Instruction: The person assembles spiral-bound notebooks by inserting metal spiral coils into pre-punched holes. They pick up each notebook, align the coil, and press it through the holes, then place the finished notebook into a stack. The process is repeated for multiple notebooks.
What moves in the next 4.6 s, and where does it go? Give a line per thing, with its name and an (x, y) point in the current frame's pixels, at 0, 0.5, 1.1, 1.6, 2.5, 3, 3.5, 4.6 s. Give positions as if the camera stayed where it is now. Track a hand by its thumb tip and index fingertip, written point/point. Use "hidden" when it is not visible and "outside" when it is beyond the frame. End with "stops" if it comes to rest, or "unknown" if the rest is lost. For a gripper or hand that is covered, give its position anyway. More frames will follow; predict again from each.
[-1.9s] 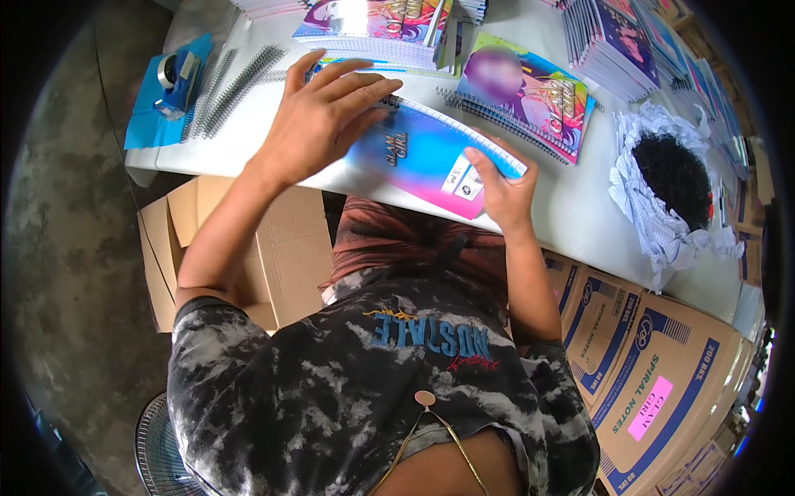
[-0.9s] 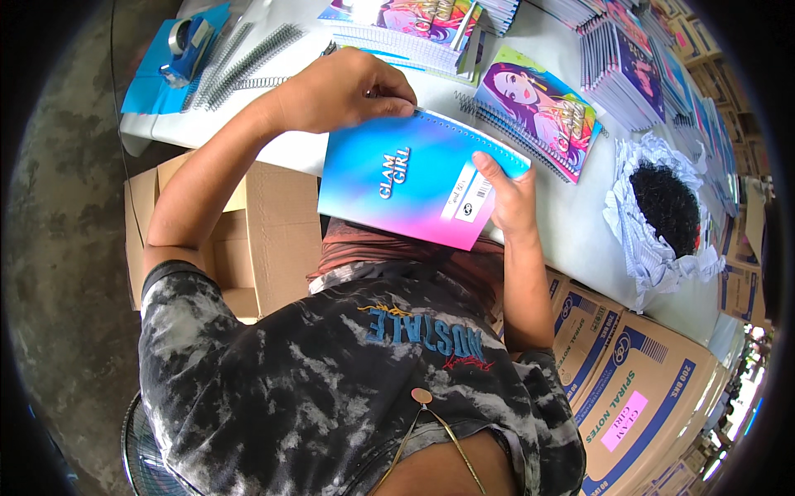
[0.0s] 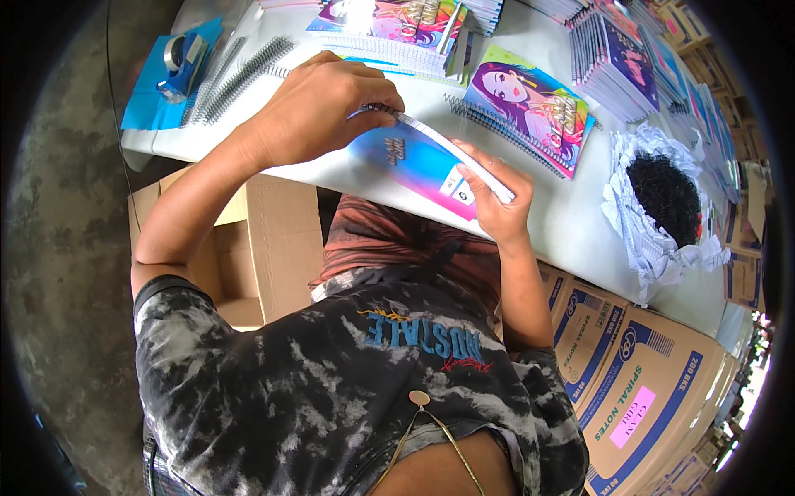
Glam Girl notebook: (425, 157) (427, 152) (426, 152) (427, 151) (425, 150) (411, 168) (416, 162) (428, 158)
metal spiral coil: (342, 97) (338, 88) (333, 87) (337, 82) (326, 91) (315, 107) (347, 97) (356, 92)
left hand: (381, 123)/(391, 104) (397, 111)/(399, 92) (392, 123)/(391, 103) (401, 110)/(402, 88) (388, 119)/(394, 102) (406, 188)/(372, 87) (405, 192)/(358, 104) (397, 125)/(398, 104)
right hand: (461, 168)/(457, 141) (462, 165)/(459, 136) (460, 166)/(454, 137) (456, 157)/(456, 128) (452, 158)/(449, 132) (435, 169)/(425, 144) (440, 167)/(436, 141) (451, 162)/(451, 135)

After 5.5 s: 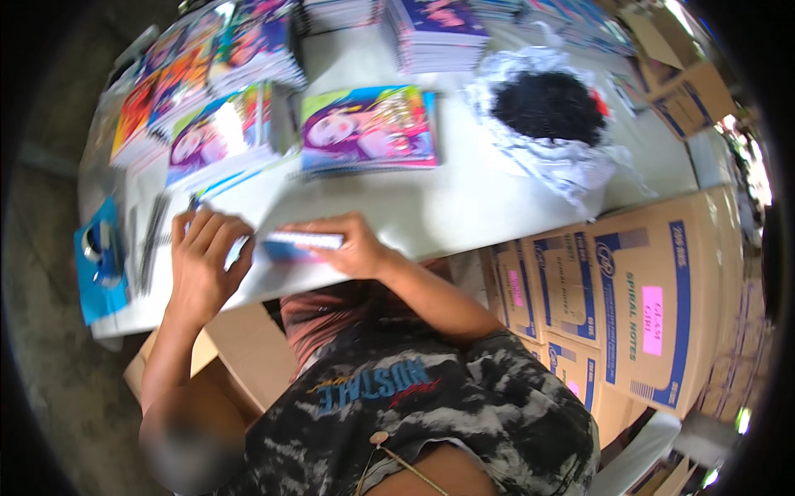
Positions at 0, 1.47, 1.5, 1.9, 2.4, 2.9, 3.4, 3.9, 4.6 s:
Glam Girl notebook: (293, 247) (256, 235) (258, 227) (342, 262) (336, 251) (356, 251) (371, 137) (371, 119) (377, 122)
metal spiral coil: (248, 237) (250, 216) (254, 211) (355, 201) (365, 208) (396, 212) (375, 64) (371, 83) (376, 82)
left hand: (248, 242)/(243, 233) (342, 307)/(295, 248) (353, 323)/(314, 266) (271, 225)/(280, 217) (296, 218)/(298, 206) (319, 222)/(316, 218) (314, 119)/(282, 105) (324, 132)/(315, 122) (281, 124)/(248, 92)
right hand: (304, 247)/(286, 227) (295, 251)/(280, 216) (296, 248)/(282, 211) (300, 221)/(298, 198) (317, 225)/(321, 209) (341, 226)/(341, 208) (497, 142)/(511, 113) (415, 136)/(429, 135) (435, 135)/(469, 122)

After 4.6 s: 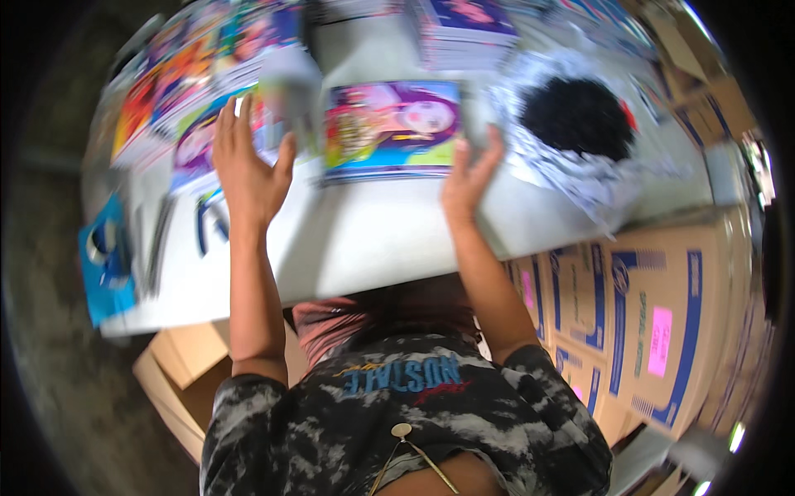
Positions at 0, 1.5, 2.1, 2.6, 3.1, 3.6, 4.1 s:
Glam Girl notebook: (214, 134) (336, 210) (333, 206) (335, 200) (330, 205) (332, 208) (331, 212)
metal spiral coil: hidden (163, 252) (188, 253) (183, 268) (202, 272) (189, 280) (190, 273)
left hand: (287, 133)/(248, 99) (170, 232)/(157, 232) (189, 227)/(181, 228) (194, 227)/(206, 222) (206, 217)/(225, 249) (193, 217)/(213, 247) (206, 228)/(210, 237)
right hand: (454, 141)/(489, 127) (355, 226)/(346, 205) (354, 227)/(344, 198) (353, 218)/(344, 190) (353, 221)/(340, 203) (353, 221)/(342, 201) (353, 227)/(339, 211)

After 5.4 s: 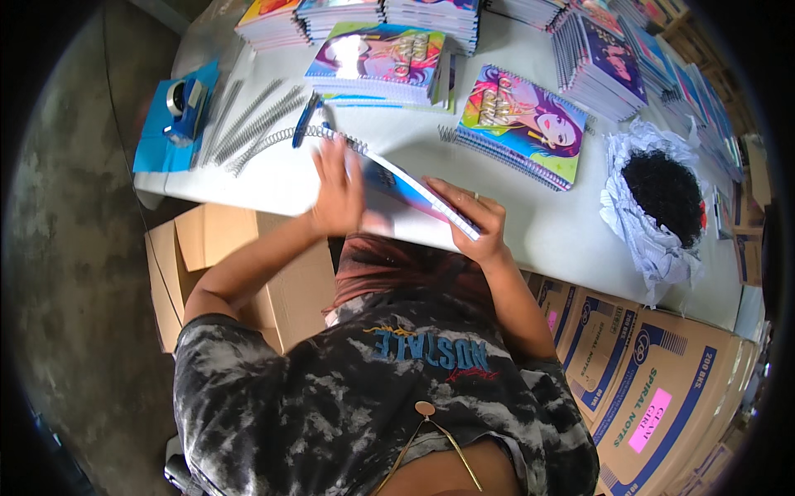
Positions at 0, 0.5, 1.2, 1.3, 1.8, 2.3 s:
Glam Girl notebook: (416, 196) (401, 205) (401, 170) (401, 171) (410, 151) (458, 212)
metal spiral coil: (298, 131) (305, 142) (365, 131) (367, 136) (411, 134) (504, 170)
left hand: (387, 226)/(345, 142) (394, 200)/(324, 111) (419, 276)/(426, 194) (422, 273)/(431, 192) (437, 287)/(455, 222) (437, 159)/(446, 149)
right hand: (450, 202)/(434, 180) (428, 212)/(419, 186) (435, 200)/(431, 166) (433, 198)/(425, 165) (443, 193)/(448, 153) (460, 155)/(458, 142)

